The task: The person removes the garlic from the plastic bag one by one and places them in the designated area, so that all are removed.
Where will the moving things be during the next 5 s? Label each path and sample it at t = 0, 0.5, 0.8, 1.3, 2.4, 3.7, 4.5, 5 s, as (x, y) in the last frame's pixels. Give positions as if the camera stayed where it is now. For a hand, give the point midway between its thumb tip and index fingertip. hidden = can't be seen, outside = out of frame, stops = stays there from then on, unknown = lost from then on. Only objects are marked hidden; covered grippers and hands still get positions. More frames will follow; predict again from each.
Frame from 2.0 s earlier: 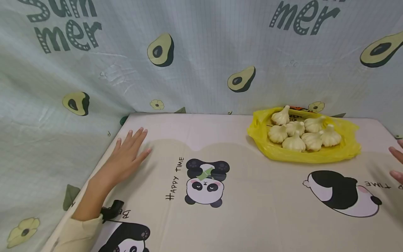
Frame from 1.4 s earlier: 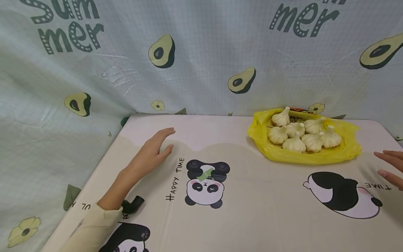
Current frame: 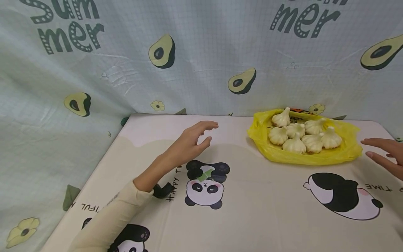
left hand: (212, 133) (221, 128) (226, 127) (232, 127) (259, 125) (285, 129) (283, 129) (282, 128)
right hand: (359, 146) (355, 139) (350, 135) (344, 138) (336, 144) (339, 147) stops

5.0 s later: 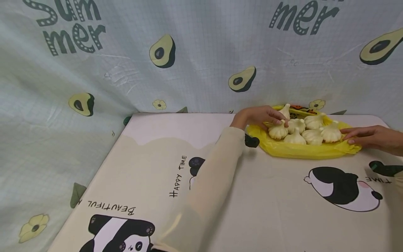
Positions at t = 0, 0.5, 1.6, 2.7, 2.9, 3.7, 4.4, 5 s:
white garlic bulb: (278, 131) (278, 131) (276, 136) (237, 137) (231, 137) (209, 135) (195, 132) (190, 131)
left hand: (282, 125) (281, 125) (278, 131) (237, 131) (232, 132) (211, 126) (195, 125) (189, 123)

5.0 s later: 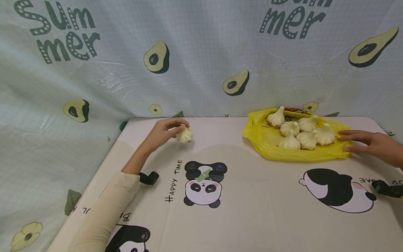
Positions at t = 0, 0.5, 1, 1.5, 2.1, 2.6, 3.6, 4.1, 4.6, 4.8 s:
white garlic bulb: (184, 135) (178, 132) (175, 130) (175, 128) (176, 125) stops
left hand: (184, 127) (177, 124) (175, 122) (174, 121) (176, 118) (176, 114) (192, 111) (201, 114) (209, 115) (214, 115)

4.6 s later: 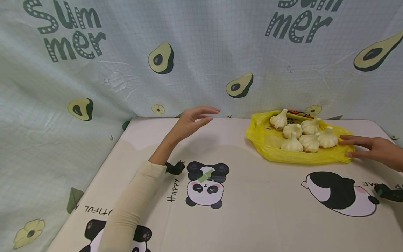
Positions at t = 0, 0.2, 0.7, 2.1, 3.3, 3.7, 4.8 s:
white garlic bulb: (292, 145) (292, 145) (292, 145) (292, 145) (292, 145) (291, 144) (281, 137)
left hand: (212, 116) (217, 116) (230, 115) (272, 126) (292, 134) (293, 136) (285, 128)

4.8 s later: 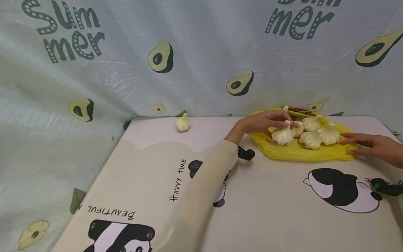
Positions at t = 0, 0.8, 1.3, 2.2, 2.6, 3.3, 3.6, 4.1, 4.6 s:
white garlic bulb: (283, 136) (264, 136) (250, 139) (232, 139) (221, 138) (210, 137) (206, 135) (200, 130) (198, 126)
left hand: (286, 127) (270, 128) (256, 132) (237, 131) (226, 130) (214, 129) (209, 127) (202, 121) (199, 117)

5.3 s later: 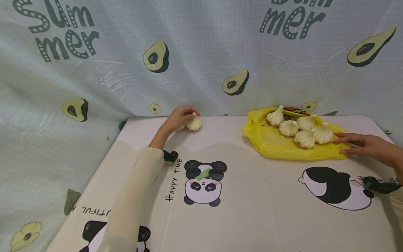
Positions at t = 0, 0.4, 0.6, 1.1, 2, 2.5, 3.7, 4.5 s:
left hand: (195, 115) (195, 115) (195, 115) (194, 115) (193, 114) (193, 112) (221, 109) (247, 109)

